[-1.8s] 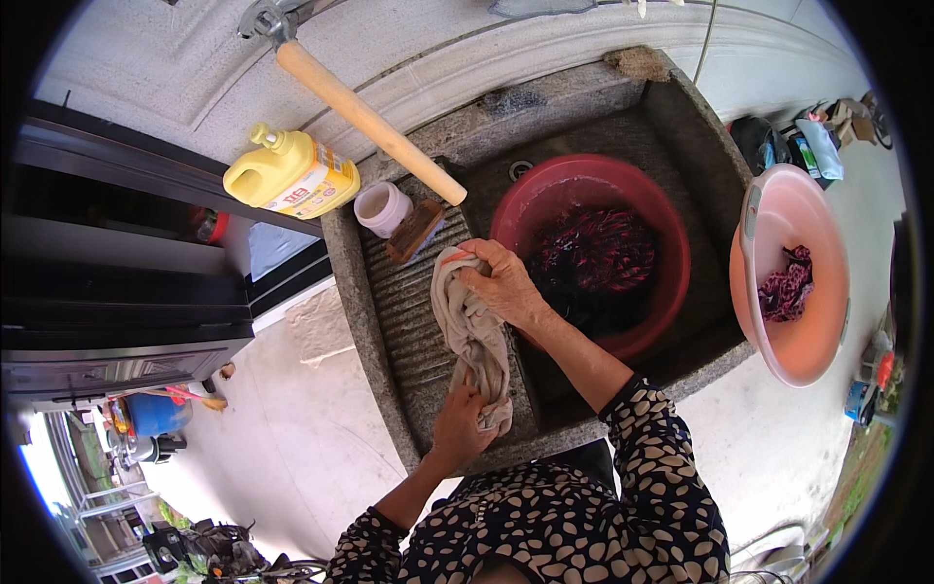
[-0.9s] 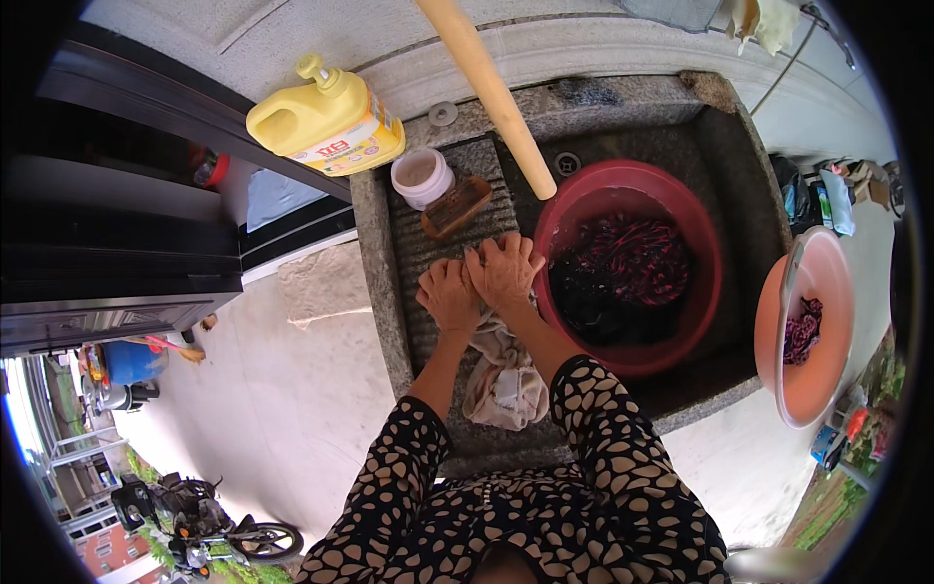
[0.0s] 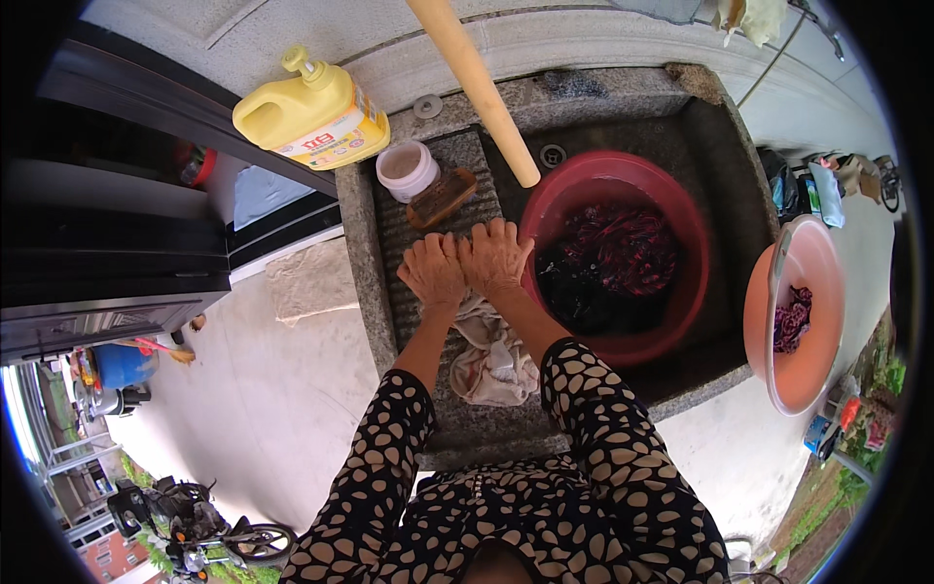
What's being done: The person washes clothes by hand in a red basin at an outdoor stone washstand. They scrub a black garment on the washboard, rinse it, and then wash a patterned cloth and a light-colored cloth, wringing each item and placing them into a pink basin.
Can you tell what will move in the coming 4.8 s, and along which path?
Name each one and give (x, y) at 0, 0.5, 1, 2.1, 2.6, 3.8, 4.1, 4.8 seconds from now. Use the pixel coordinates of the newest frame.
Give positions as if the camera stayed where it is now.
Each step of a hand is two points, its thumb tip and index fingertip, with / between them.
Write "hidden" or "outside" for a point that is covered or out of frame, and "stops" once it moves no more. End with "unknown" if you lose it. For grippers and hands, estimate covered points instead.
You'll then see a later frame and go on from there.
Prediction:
light beige cloth: (489, 350) (488, 346) (483, 346) (479, 348) (494, 368) (511, 323) (542, 315) (604, 217)
left hand: (451, 242)/(447, 260) (462, 254)/(459, 268) (467, 253)/(462, 264) (464, 267)/(460, 280) (484, 362)/(479, 362) (408, 275)/(464, 253) (493, 287)/(524, 290) (556, 247)/(561, 215)
right hand: (469, 249)/(478, 249) (480, 261)/(489, 258) (479, 258)/(490, 260) (485, 278)/(496, 278) (484, 377)/(490, 364) (613, 345)/(637, 270) (521, 350)/(529, 293) (633, 215)/(644, 191)

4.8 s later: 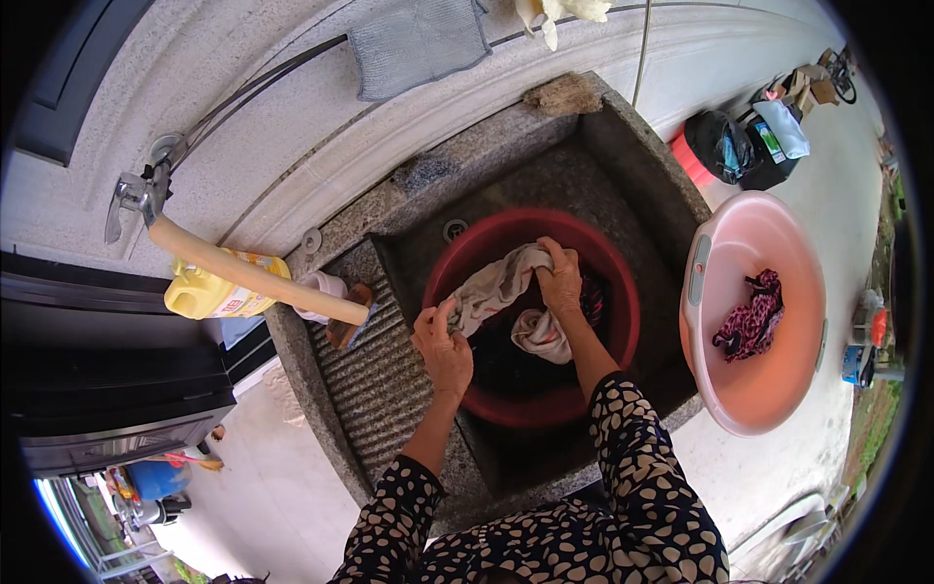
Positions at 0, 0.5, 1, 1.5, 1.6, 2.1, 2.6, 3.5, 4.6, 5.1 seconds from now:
light beige cloth: (504, 286) (498, 297) (512, 280) (498, 296) (498, 303) (490, 413) (515, 353) (528, 365) (456, 397) (501, 398)
left hand: (460, 333)/(453, 304) (509, 346)/(492, 310) (497, 300)/(486, 286) (482, 352)/(477, 342) (459, 333)/(471, 334) (485, 341)/(513, 347) (462, 357)/(508, 338) (536, 413)/(503, 334) (465, 444)/(401, 378) (515, 461)/(532, 475)
right hand: (540, 269)/(544, 240) (514, 286)/(515, 254) (526, 289)/(510, 248) (521, 290)/(504, 273) (518, 300)/(492, 278) (504, 458)/(480, 430) (556, 312)/(519, 300) (519, 326)/(512, 319) (481, 296)/(468, 296) (463, 340)/(456, 343)

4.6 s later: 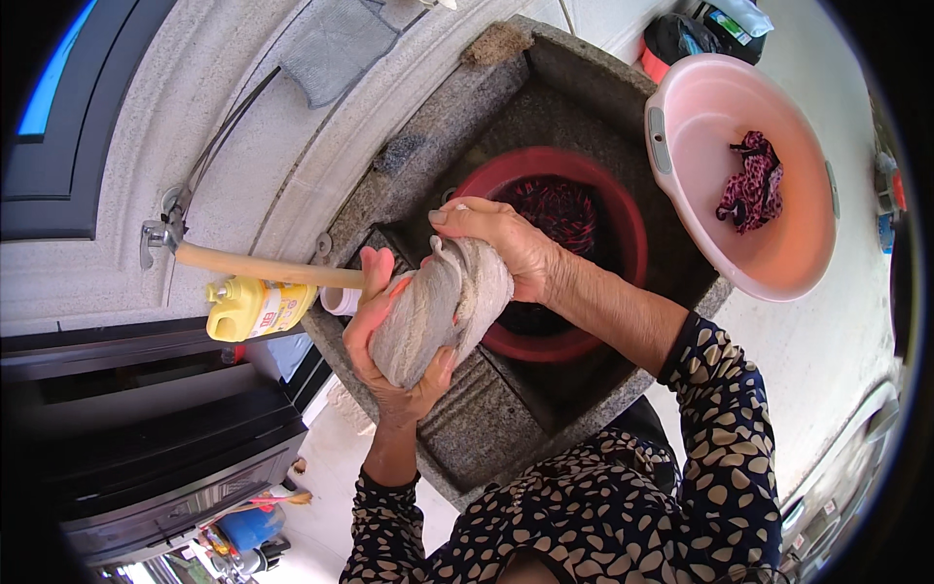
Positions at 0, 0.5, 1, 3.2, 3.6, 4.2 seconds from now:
light beige cloth: (441, 307) (483, 299) (496, 285) (526, 342) (537, 347) (532, 301)
left hand: (460, 349)/(381, 294) (523, 363)/(530, 365) (523, 334)/(533, 336) (539, 401)/(568, 334) (568, 379)/(568, 328) (570, 313)/(551, 296)
right hand: (439, 214)/(433, 221) (433, 254)/(434, 262) (453, 262)/(455, 257) (493, 306)/(506, 300) (495, 323)/(490, 322) (487, 289)/(485, 288)

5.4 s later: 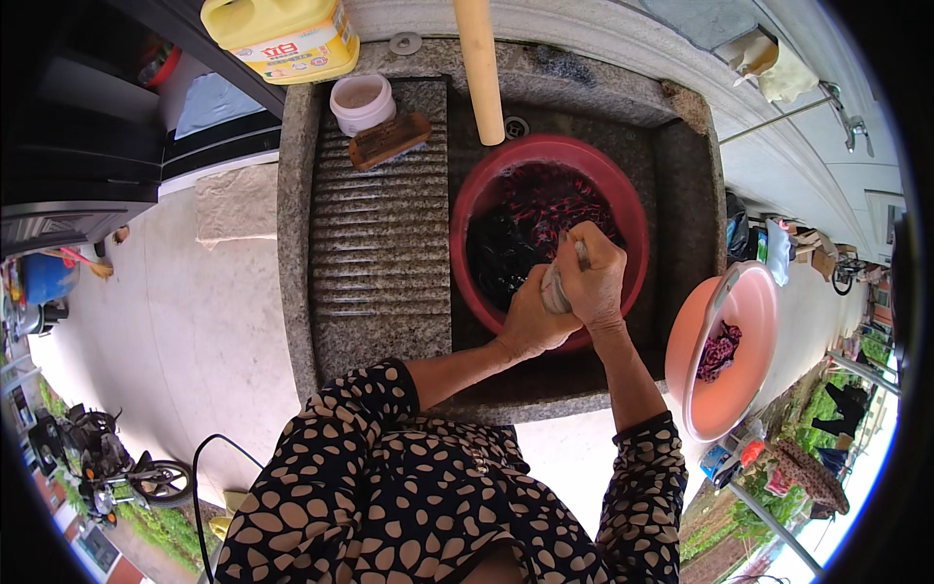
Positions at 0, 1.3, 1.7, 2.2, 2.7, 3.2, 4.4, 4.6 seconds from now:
light beige cloth: (559, 285) (646, 389) (834, 421) (726, 350) stops
red and black patterned cloth: (562, 212) (562, 212) (562, 212) (562, 212) (562, 212) (542, 218) (508, 224) (490, 208)
black garment: (502, 260) (502, 260) (502, 260) (502, 260) (502, 260) (506, 277) (595, 248) (584, 246)
left hand: (586, 317)/(567, 277) (572, 443)/(603, 377) (563, 332)/(556, 310) (565, 321)/(558, 307) (494, 275)/(500, 245) (499, 309)/(502, 292) (499, 208)/(493, 201) (469, 213)/(462, 212)
right hand: (566, 237)/(571, 244) (764, 415)/(764, 400) unknown

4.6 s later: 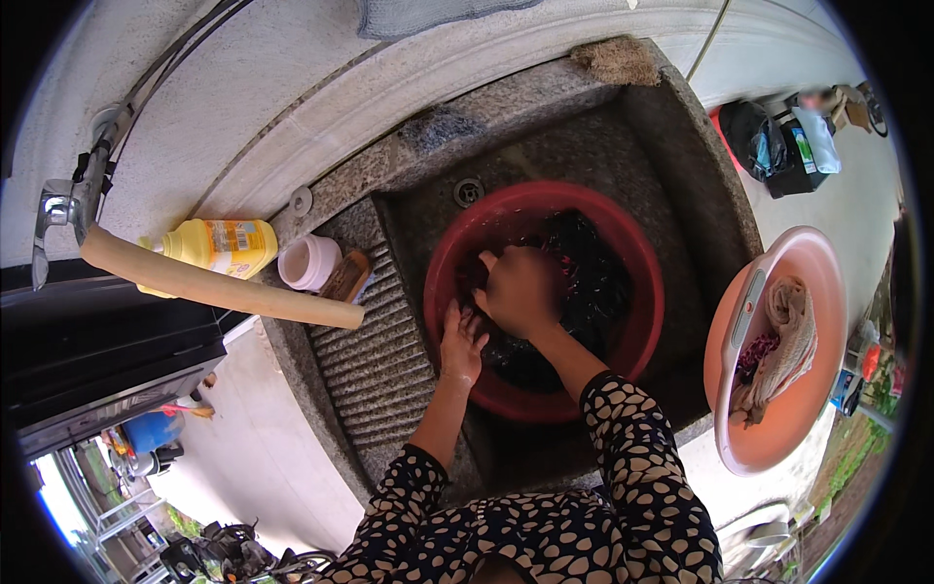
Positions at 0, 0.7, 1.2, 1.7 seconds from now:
red and black patterned cloth: (476, 292) (466, 339) (465, 337) (478, 294)
left hand: (456, 307)/(459, 300) (457, 312)/(486, 301) (461, 316)/(485, 307) (507, 322)/(486, 298)
right hand: (498, 285)/(492, 258) (433, 389)/(448, 367) (470, 330)/(482, 331) (508, 275)/(505, 256)

